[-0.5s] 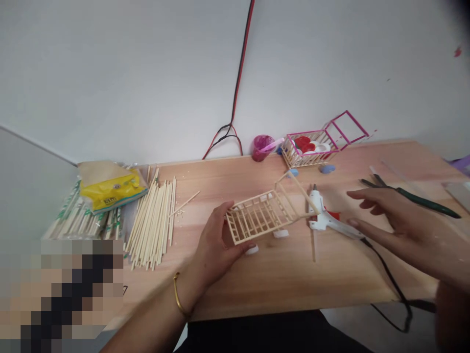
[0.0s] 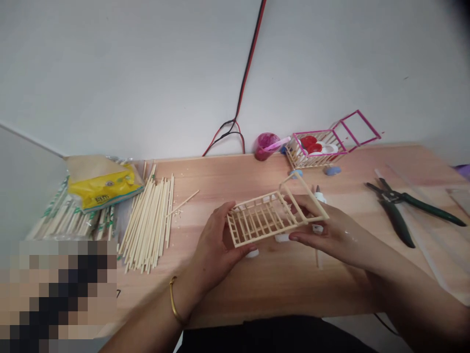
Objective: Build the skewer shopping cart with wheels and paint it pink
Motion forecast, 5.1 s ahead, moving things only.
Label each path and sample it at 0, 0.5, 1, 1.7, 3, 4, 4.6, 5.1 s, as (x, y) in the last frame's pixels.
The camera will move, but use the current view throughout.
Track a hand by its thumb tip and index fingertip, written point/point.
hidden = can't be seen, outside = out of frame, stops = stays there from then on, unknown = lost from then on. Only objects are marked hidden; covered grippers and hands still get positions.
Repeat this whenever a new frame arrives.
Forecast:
unpainted skewer cart basket: (264, 219) (265, 216) (265, 216) (261, 215) (258, 216) (253, 207) (252, 223) (251, 230)
skewer chassis with white wheels: (261, 228) (261, 228) (261, 228) (261, 228) (264, 235) (258, 225) (259, 239) (258, 244)
left hand: (251, 246)/(234, 203) (251, 243)/(234, 200) (254, 246)/(232, 199) (255, 257)/(218, 193) (259, 267)/(216, 194) (252, 256)/(214, 189) (229, 270)/(228, 205) (235, 267)/(242, 229)
right hand: (289, 235)/(279, 198) (287, 227)/(279, 199) (287, 229)/(279, 197) (290, 236)/(284, 194) (284, 247)/(273, 194) (273, 234)/(268, 199) (276, 234)/(264, 200) (296, 237)/(291, 198)

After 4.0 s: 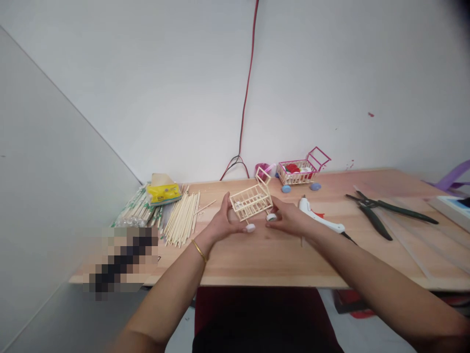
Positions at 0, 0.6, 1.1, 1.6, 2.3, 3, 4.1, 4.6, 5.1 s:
unpainted skewer cart basket: (251, 202) (251, 213) (251, 217) (256, 216) (255, 210) (254, 209) (246, 206) (244, 202) (240, 201)
skewer chassis with white wheels: (255, 213) (256, 221) (255, 225) (257, 224) (256, 217) (256, 216) (249, 214) (248, 210) (245, 210)
left hand: (250, 230)/(227, 192) (234, 239)/(236, 203) (239, 241)/(245, 219) (244, 239)/(248, 228) (245, 234)/(246, 222) (246, 233)/(247, 224) (229, 221)/(228, 210) (228, 216)/(229, 215) (225, 223)/(216, 193)
right hand: (268, 224)/(263, 200) (270, 223)/(259, 198) (278, 216)/(274, 194) (280, 247)/(269, 229) (271, 203)/(271, 201) (277, 232)/(276, 227) (272, 216)/(272, 212) (266, 212)/(261, 203) (267, 216)/(261, 203)

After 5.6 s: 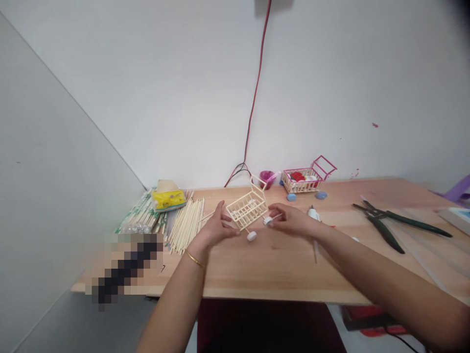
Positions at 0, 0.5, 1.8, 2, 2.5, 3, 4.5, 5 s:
unpainted skewer cart basket: (247, 209) (243, 200) (242, 183) (242, 184) (242, 183) (243, 197) (242, 202) (247, 202)
skewer chassis with white wheels: (251, 218) (246, 211) (245, 192) (245, 192) (244, 192) (244, 209) (245, 214) (248, 214)
small cup of pink paint: (267, 179) (267, 179) (267, 179) (267, 179) (267, 179) (267, 179) (272, 188) (275, 197)
left hand: (240, 234)/(222, 202) (243, 212)/(232, 199) (242, 195)/(238, 186) (242, 195)/(237, 185) (242, 195)/(238, 188) (240, 210)/(236, 200) (232, 207)/(225, 194) (255, 207)/(249, 202)
right hand: (270, 224)/(267, 211) (262, 218)/(258, 213) (258, 201)/(257, 195) (257, 200)/(257, 195) (256, 202)/(257, 198) (257, 223)/(256, 217) (269, 190)/(272, 175) (272, 196)/(274, 180)

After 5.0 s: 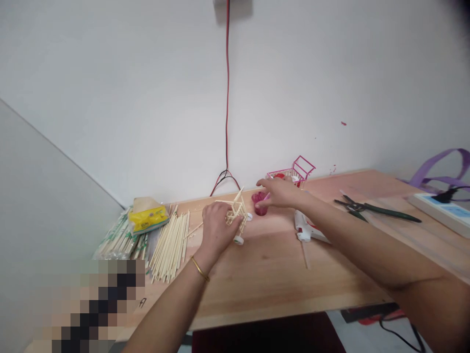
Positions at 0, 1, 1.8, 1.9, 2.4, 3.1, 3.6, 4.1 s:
pink paintbrush: (264, 200) (267, 193) (268, 192) (269, 197) (269, 190) (270, 179) (271, 191) (272, 193)
left hand: (240, 217)/(234, 212) (237, 220)/(234, 222) (233, 219)/(231, 220) (230, 218)/(230, 221) (232, 219)/(233, 222) (235, 199)/(239, 197) (241, 181)/(240, 186) (247, 179)/(244, 184)
right hand: (257, 203)/(258, 185) (268, 189)/(269, 194) stops

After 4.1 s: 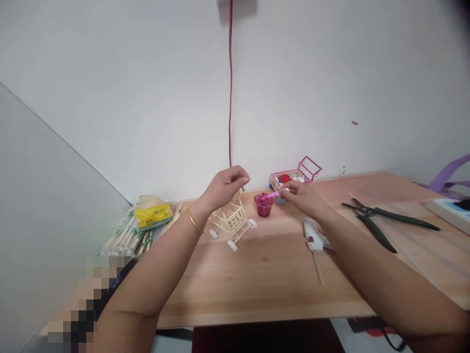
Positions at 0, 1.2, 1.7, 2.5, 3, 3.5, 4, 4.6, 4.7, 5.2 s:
pink paintbrush: (275, 194) hidden hidden (268, 199) (271, 191) (273, 196) (272, 189) (262, 193) (261, 193) (257, 198)
left hand: (249, 180)/(246, 185) (250, 184)/(249, 188) (201, 217)/(194, 224) (208, 271)/(213, 245) (238, 222)/(235, 222) (234, 222)/(232, 214) (232, 221)/(231, 214) (232, 221)/(221, 206) (234, 223)/(214, 200) (239, 229)/(217, 200)
right hand: (279, 190)/(280, 193) (245, 193)/(246, 195) (248, 194)/(244, 193) (270, 201)/(267, 199) (271, 191)/(270, 192) (270, 192)/(274, 197) (281, 184)/(284, 189) (272, 190)/(268, 192) (272, 191)/(267, 191) (268, 195)/(263, 197)

